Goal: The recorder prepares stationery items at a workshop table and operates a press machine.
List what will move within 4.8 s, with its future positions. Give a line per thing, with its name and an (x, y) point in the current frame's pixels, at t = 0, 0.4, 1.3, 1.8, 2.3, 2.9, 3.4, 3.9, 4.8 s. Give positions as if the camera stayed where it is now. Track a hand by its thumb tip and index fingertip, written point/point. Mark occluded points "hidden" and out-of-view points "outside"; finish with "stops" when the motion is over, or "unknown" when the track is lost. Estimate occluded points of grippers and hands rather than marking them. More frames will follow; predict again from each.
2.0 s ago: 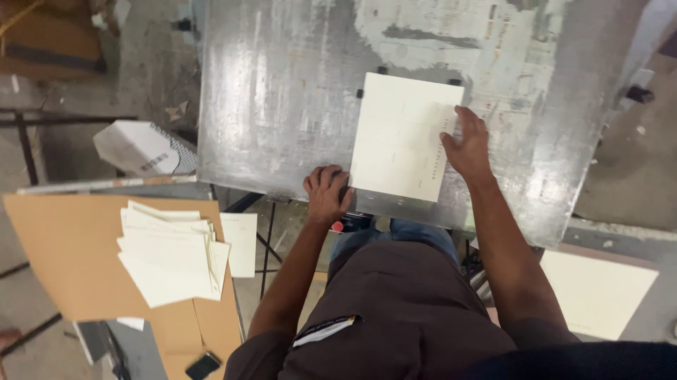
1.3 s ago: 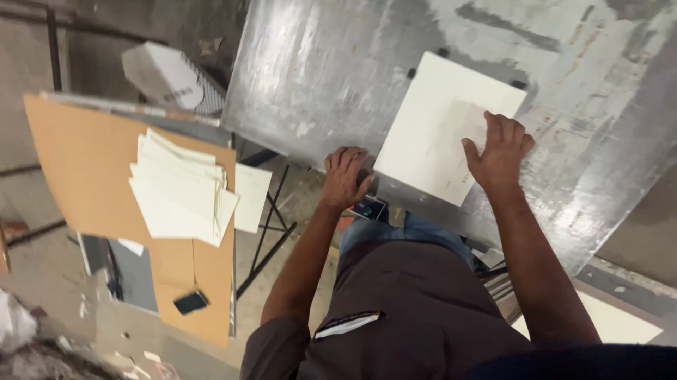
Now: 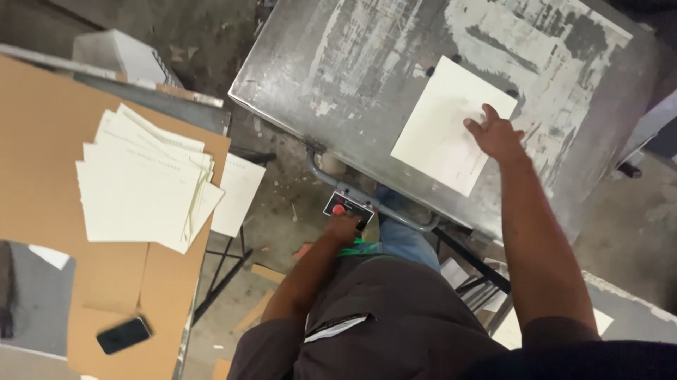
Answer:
cream planner sheet: (454, 126) hidden hidden hidden (483, 128) (490, 131) (496, 129) (200, 129) (180, 177)
cream planner sheet: (597, 320) (597, 320) (618, 338) (622, 336) (590, 329) (585, 327) (588, 328) (592, 332) (600, 340)
left hand: (355, 235)/(359, 222) (332, 221)/(334, 214) (336, 211)/(336, 202) (337, 213)/(336, 204) (391, 206)/(385, 210) (425, 151)/(411, 149) (431, 148)/(424, 146) (221, 192)/(215, 192) (291, 207)/(292, 193)
right hand: (465, 122)/(487, 105) (497, 206)/(506, 201) (558, 306)/(576, 305) (573, 314)/(581, 306) (555, 313)/(565, 307) (557, 311)/(573, 311) (555, 310)/(566, 309) (518, 219)/(520, 206) (550, 316)/(562, 313)

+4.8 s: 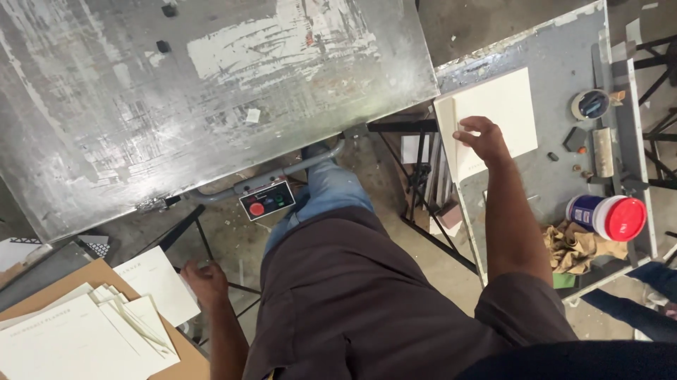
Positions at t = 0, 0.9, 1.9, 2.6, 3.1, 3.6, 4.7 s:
cream planner sheet: (492, 119) (491, 116) (532, 94) (268, 91) (260, 75) (255, 75) (246, 58)
left hand: (208, 266)/(197, 257) (233, 260)/(226, 253) (240, 241)/(241, 244) (262, 145)/(267, 138) (246, 133)/(250, 125) (248, 146)/(225, 131) (290, 213)/(287, 200)
right hand: (455, 136)/(462, 123) (453, 131)/(462, 120) (533, 110)/(531, 111) (282, 160)/(276, 147) (314, 102)/(321, 81) (306, 92)/(301, 74) (279, 66)/(277, 22)

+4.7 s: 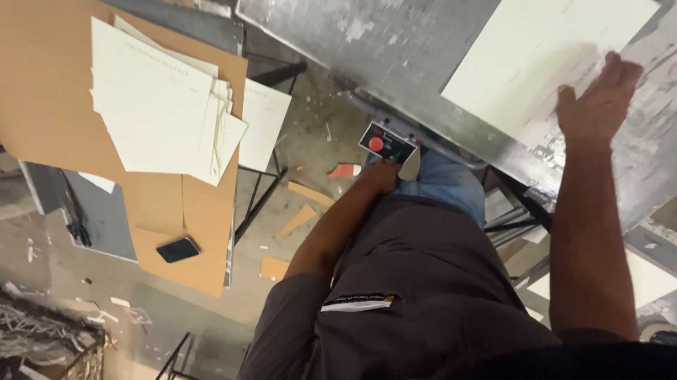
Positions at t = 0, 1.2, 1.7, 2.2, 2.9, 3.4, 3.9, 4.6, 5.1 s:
cream planner sheet: (550, 53) hidden hidden hidden hidden (592, 63) (543, 59) (167, 113) (171, 107)
cream planner sheet: (645, 280) (645, 280) (665, 335) (671, 329) (642, 326) (661, 349) outside (601, 40) outside
left hand: (393, 180)/(400, 168) (358, 163)/(360, 151) (361, 160)/(363, 149) (355, 166)/(355, 155) (469, 150)/(474, 140) (497, 95)/(473, 70) (447, 94)/(452, 74) (175, 169)/(184, 161) (256, 138)/(253, 131)

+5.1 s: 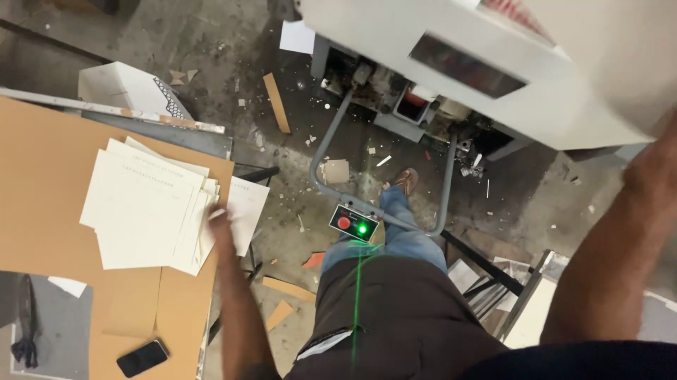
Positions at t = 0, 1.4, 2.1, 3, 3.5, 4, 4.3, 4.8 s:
cream planner sheet: (619, 53) outside (469, 124) (465, 143) hidden hidden hidden hidden
cream planner sheet: (537, 311) (537, 311) (537, 311) (537, 311) (537, 311) (602, 335) (593, 333) (588, 332)
left hand: (223, 209)/(221, 202) (296, 236)/(291, 230) (301, 222)/(298, 216) (304, 221)/(302, 216) (304, 210)/(305, 205) (312, 213)/(311, 205) (313, 212)/(312, 205) (316, 207)/(315, 198)
right hand: (669, 115)/(656, 94) (644, 155)/(653, 145) (463, 176)/(461, 157) (442, 161)/(470, 138) (512, 112)/(544, 90) (531, 305)/(576, 315) (536, 318)/(560, 317) (543, 323)/(555, 316)

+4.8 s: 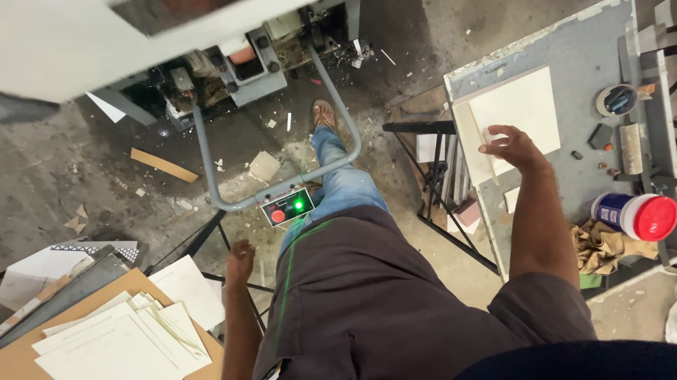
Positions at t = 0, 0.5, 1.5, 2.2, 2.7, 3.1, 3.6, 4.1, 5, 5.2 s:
cream planner sheet: hidden (208, 110) outside outside (84, 378) (84, 378) (84, 378) (84, 378) (84, 378) hidden
cream planner sheet: (513, 121) (515, 134) (207, 113) (147, 2) hidden hidden hidden (218, 128) (6, 314) outside
cream planner sheet: hidden hidden (463, 166) (463, 166) (463, 166) (506, 136) (506, 138) (508, 143) (196, 127) (191, 121)
left hand: (252, 246)/(247, 240) (266, 164)/(250, 147) (85, 328)/(77, 319) (174, 375)/outside (237, 288)/(229, 281) (232, 261)/(229, 253) (225, 251)/(223, 238) (263, 185)/(248, 166) (94, 329)/(87, 319) outside
right hand: (481, 149)/(490, 130) (490, 152)/(491, 145) (283, 142)/(262, 131) outside (332, 140)/(329, 127) (461, 165)/(489, 144) (475, 164)/(481, 151) (480, 163)/(479, 155) (276, 150)/(251, 140) (270, 145)/(251, 138)

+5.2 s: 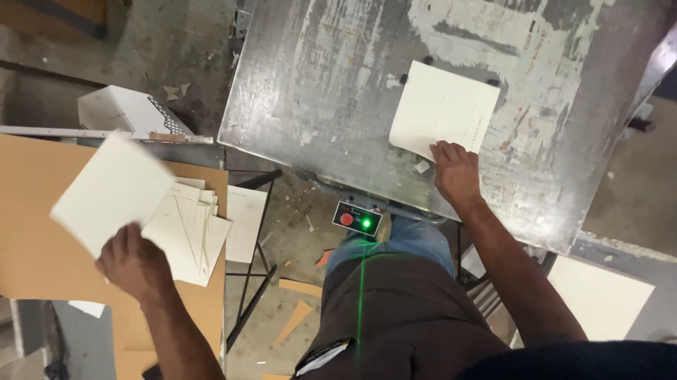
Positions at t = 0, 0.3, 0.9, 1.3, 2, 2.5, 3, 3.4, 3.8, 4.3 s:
cream planner sheet: (113, 195) (126, 253) (159, 217) (159, 217) (159, 217) (159, 217) (159, 217) (159, 217) hidden hidden
cream planner sheet: (444, 113) (450, 90) hidden hidden hidden (454, 147) (427, 159) (184, 132) (87, 253) (136, 243)
cream planner sheet: (601, 299) (601, 299) (601, 299) (618, 310) (597, 310) (607, 321) (557, 155) (434, 120) (429, 102) hidden
left hand: (136, 239)/(142, 227) (176, 256)/(170, 250) (281, 237)/(276, 224) (293, 230)/(295, 221) (312, 223)/(316, 210) (409, 197)/(421, 168) (396, 191)/(398, 189) (195, 195)/(199, 184) (146, 259)/(147, 252) (193, 250)/(173, 243)
right hand: (441, 165)/(433, 148) (441, 152)/(441, 120) (434, 164)/(439, 151) (536, 288)/(584, 289) (547, 309)/(558, 299) (556, 315)/(560, 306) (536, 220)/(530, 202) (433, 175)/(424, 154) (429, 156)/(421, 138) unknown

